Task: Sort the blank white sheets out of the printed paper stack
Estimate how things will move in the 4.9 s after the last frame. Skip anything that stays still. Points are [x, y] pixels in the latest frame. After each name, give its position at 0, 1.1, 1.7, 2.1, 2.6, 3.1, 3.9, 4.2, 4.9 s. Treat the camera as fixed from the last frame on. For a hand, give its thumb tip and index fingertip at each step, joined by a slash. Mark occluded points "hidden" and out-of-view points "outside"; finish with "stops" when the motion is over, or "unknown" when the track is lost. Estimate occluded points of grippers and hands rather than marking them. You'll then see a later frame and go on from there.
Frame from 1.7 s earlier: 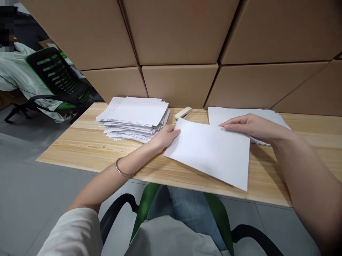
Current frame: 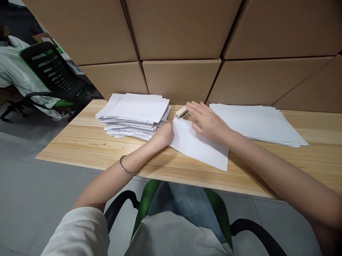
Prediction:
pair of blank white sheets: [199, 144] [198, 145] [212, 104] [247, 116] [260, 121] stops
blank white sheet: [137, 107] [137, 107] [137, 107] [137, 107] [137, 107] [167, 107] [199, 123] [199, 124] [202, 120]
left hand: [173, 128]/[177, 129] [174, 132]/[173, 122] [179, 116]/[181, 113] [163, 109]/[159, 107] [161, 113]/[154, 119] [184, 120]/[185, 122] [160, 114]/[156, 124] [155, 109]/[154, 121] [158, 110]/[159, 104]
right hand: [194, 122]/[184, 108] [181, 129]/[180, 109] [199, 132]/[189, 111] [241, 124]/[225, 115] [225, 130]/[219, 114] [201, 112]/[187, 118] [213, 118]/[213, 120] [212, 118]/[213, 121] [217, 117]/[219, 117]

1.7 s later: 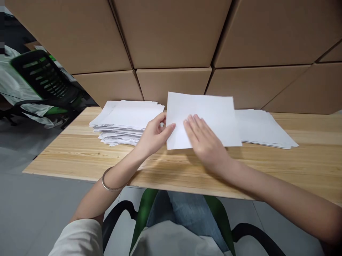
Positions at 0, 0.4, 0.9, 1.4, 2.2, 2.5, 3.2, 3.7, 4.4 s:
pair of blank white sheets: [202, 121] [240, 122] [252, 127] stops
blank white sheet: [131, 114] [131, 114] [131, 114] [162, 114] [195, 128] [194, 129] [198, 126] [193, 130] [193, 134]
blank white sheet: hidden hidden hidden [127, 113] [127, 113] [127, 113] [131, 113] [152, 110] [195, 126]
left hand: [174, 123]/[176, 120] [159, 116]/[155, 113] [157, 120]/[150, 125] [179, 126]/[181, 128] [155, 121]/[152, 130] [150, 116]/[150, 127] [153, 117]/[155, 110] [164, 113]/[168, 112] [176, 121]/[174, 106]
right hand: [195, 138]/[184, 118] [235, 128]/[220, 119] [220, 134]/[214, 119] [196, 119]/[182, 124] [208, 123]/[209, 125] [208, 124]/[208, 126] [212, 122]/[214, 122] [204, 126]/[205, 126] [200, 130]/[202, 129]

